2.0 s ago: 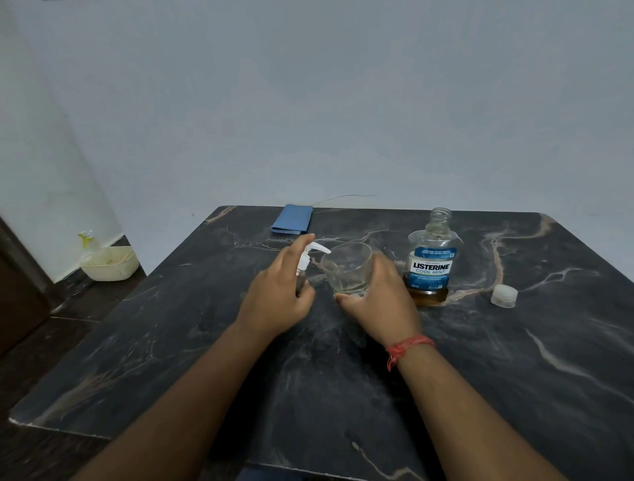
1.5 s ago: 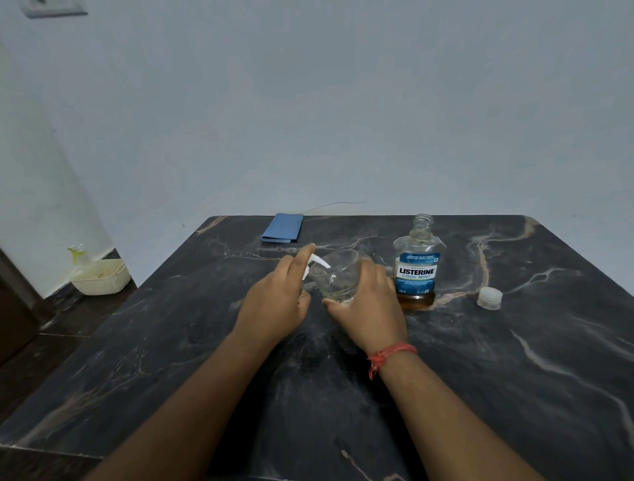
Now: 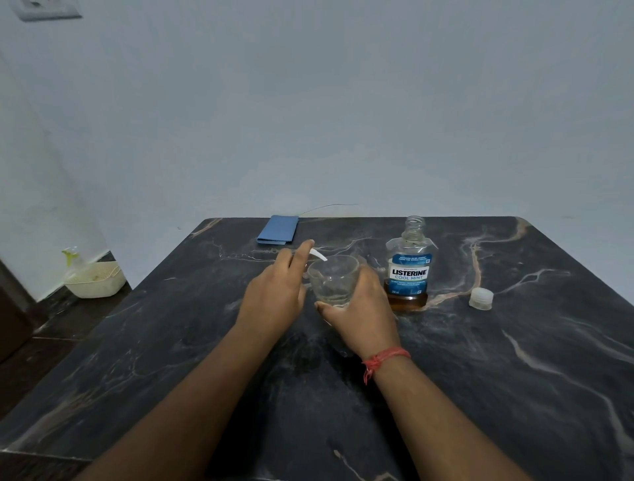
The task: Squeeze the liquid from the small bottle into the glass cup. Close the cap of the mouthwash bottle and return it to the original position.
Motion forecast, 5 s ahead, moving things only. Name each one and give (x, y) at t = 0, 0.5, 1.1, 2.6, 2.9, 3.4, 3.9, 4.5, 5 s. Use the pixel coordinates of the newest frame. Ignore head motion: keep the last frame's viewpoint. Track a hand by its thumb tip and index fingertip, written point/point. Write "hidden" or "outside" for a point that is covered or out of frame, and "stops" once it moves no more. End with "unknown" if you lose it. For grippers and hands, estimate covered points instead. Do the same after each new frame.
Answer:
small clear pump bottle: (303, 273) (301, 269) (276, 273) (312, 199) (312, 198) (312, 204) stops
clear glass cup: (334, 282) (333, 283) (334, 282) (341, 203) (341, 203) (340, 205) (345, 209) stops
white mouthwash cap: (481, 299) (481, 299) (481, 299) (481, 299) (481, 299) (481, 299) (481, 299) (479, 296) (460, 280)
left hand: (295, 286)/(305, 242) (305, 281)/(303, 237) (292, 286)/(277, 262) (319, 216)/(307, 206) (316, 215)/(307, 206) (316, 219)/(301, 211) (310, 265)/(290, 248) (404, 286)/(370, 240) (404, 278)/(394, 246)
right hand: (314, 303)/(349, 267) (312, 305)/(348, 269) (314, 307)/(350, 269) (328, 214)/(356, 204) (330, 214)/(358, 204) (327, 224)/(356, 208) (314, 287)/(322, 261) (486, 301)/(476, 281) (462, 280)/(452, 269)

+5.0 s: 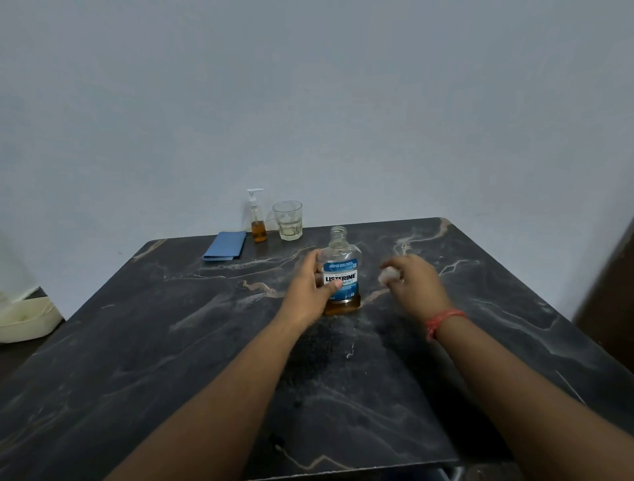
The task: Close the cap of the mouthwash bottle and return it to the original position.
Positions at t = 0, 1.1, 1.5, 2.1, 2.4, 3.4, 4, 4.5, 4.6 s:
Listerine mouthwash bottle: (341, 276) (338, 280) (337, 280) (337, 279) (336, 280) (345, 264) (337, 209) (335, 204) (334, 204)
white mouthwash cap: (388, 277) (335, 236) (334, 238) (334, 238) (336, 237) (345, 227) (336, 182) stops
left hand: (338, 280)/(327, 251) (336, 283)/(328, 255) (336, 283)/(328, 261) (338, 285)/(331, 263) (339, 283)/(332, 260) (301, 296)/(283, 265) (299, 257)/(287, 244) stops
right hand: (388, 276)/(380, 267) (322, 242)/(336, 228) (335, 236)/(324, 233) (332, 238)/(333, 229) (326, 246)/(335, 233) (321, 281)/(355, 268) (321, 223)/(344, 218) (322, 217)/(345, 215) (321, 218)/(344, 216)

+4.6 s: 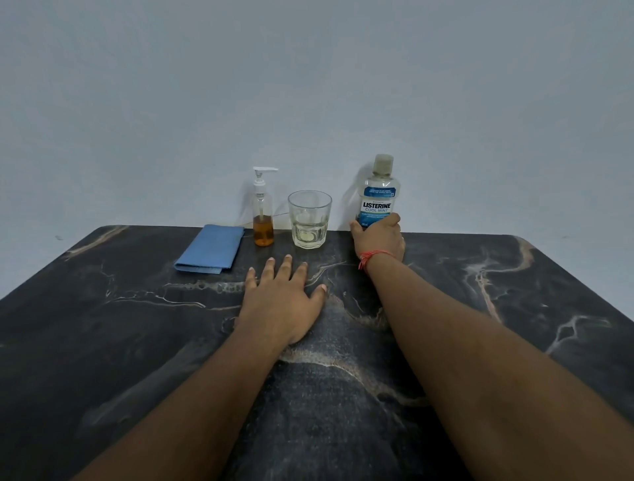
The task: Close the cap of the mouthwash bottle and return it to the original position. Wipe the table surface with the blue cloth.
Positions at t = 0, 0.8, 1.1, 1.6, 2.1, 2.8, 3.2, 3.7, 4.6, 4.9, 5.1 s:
folded blue cloth: (211, 249) (211, 249) (211, 249) (211, 249) (204, 246) (197, 301) outside outside outside outside outside
left hand: (324, 282)/(305, 255) (324, 282)/(303, 255) (310, 293)/(292, 265) (140, 340)/(130, 305) (142, 343)/(134, 303) (139, 346)/(130, 308) (84, 437)/(100, 386) outside/(40, 443) outside/(112, 435) outside/(124, 452) outside/(132, 459)
right hand: (355, 220)/(387, 221) (344, 224)/(384, 222) (329, 266)/(358, 248) (210, 310)/(237, 272) (166, 263)/(197, 247) (181, 329)/(181, 315) outside outside outside outside outside

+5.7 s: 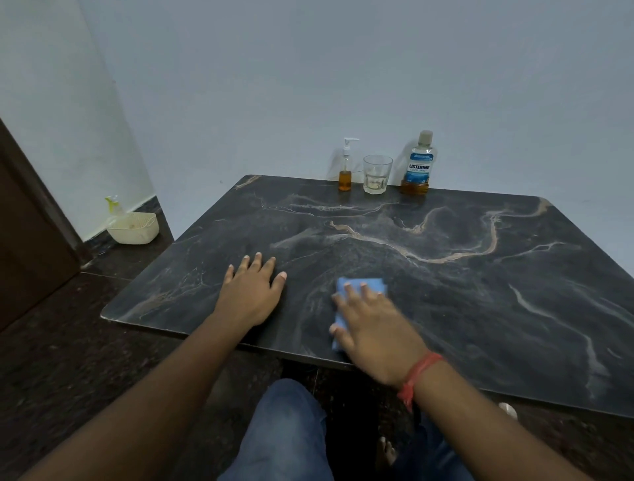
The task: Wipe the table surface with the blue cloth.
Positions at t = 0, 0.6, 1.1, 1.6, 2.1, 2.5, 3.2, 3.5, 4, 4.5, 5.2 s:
folded blue cloth: (359, 309) (292, 293) (377, 293) (408, 304) (413, 311) (420, 313) (447, 279) (471, 283) (477, 298) (476, 312) (479, 334)
left hand: (281, 271)/(270, 255) (252, 258)/(247, 253) (279, 268)/(266, 255) (299, 278)/(292, 257) (344, 274)/(328, 254) (345, 276)/(332, 255) (344, 277)/(331, 255) (344, 277)/(332, 255) (346, 277)/(334, 256) (414, 279)/(399, 256) (417, 283)/(402, 260)
right hand: (333, 324)/(337, 292) (269, 307)/(274, 278) (353, 304)/(360, 275) (385, 311)/(391, 282) (390, 319)/(389, 291) (405, 323)/(399, 295) (430, 277)/(433, 259) (452, 284)/(457, 264) (458, 303)/(458, 279) (448, 317)/(459, 291) (459, 347)/(459, 311)

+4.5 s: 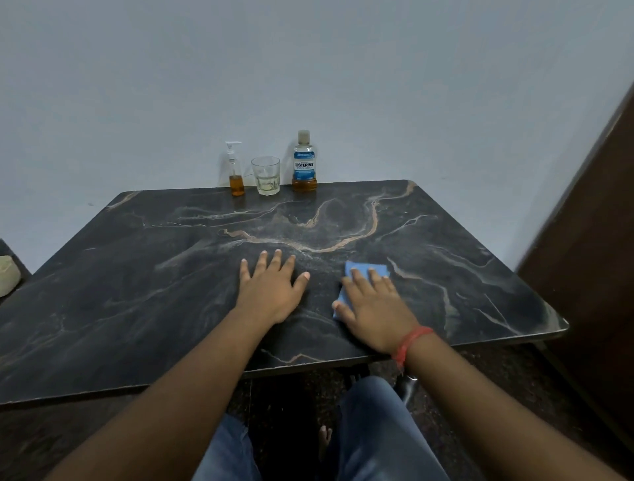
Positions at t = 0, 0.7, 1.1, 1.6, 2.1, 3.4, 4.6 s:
folded blue cloth: (362, 289) (364, 308) (403, 295) (400, 307) (434, 296) (471, 296) (404, 255)
left hand: (306, 271)/(292, 252) (309, 274)/(296, 255) (309, 274)/(296, 255) (308, 275)/(295, 255) (308, 274)/(294, 255) (379, 280)/(366, 257) (375, 277)/(356, 248)
right hand: (338, 300)/(347, 273) (349, 324)/(348, 291) (381, 303)/(386, 276) (386, 321)/(384, 291) (411, 303)/(416, 278) (453, 300)/(456, 278) (392, 258)/(390, 243)

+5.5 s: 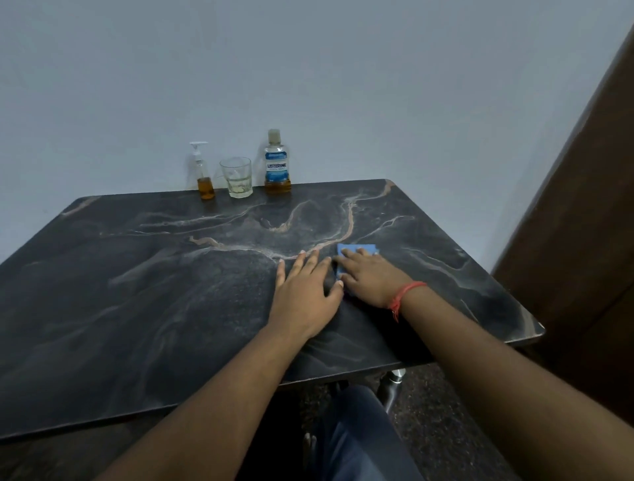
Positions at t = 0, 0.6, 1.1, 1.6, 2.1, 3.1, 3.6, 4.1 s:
folded blue cloth: (357, 261) (294, 270) (293, 264) (266, 278) (235, 285) (185, 262) (168, 215) (168, 205)
left hand: (339, 279)/(328, 253) (233, 267)/(218, 249) (228, 262)/(218, 248) (226, 261)/(217, 246) (145, 277)/(135, 266) (127, 263)/(121, 246) (121, 255)/(117, 238) (117, 254)/(116, 238)
right hand: (343, 272)/(338, 254) (271, 275)/(270, 258) (272, 266)/(278, 248) (247, 281)/(249, 259) (207, 290)/(213, 266) (159, 264)/(166, 244) (147, 210)/(159, 200) (149, 196)/(166, 190)

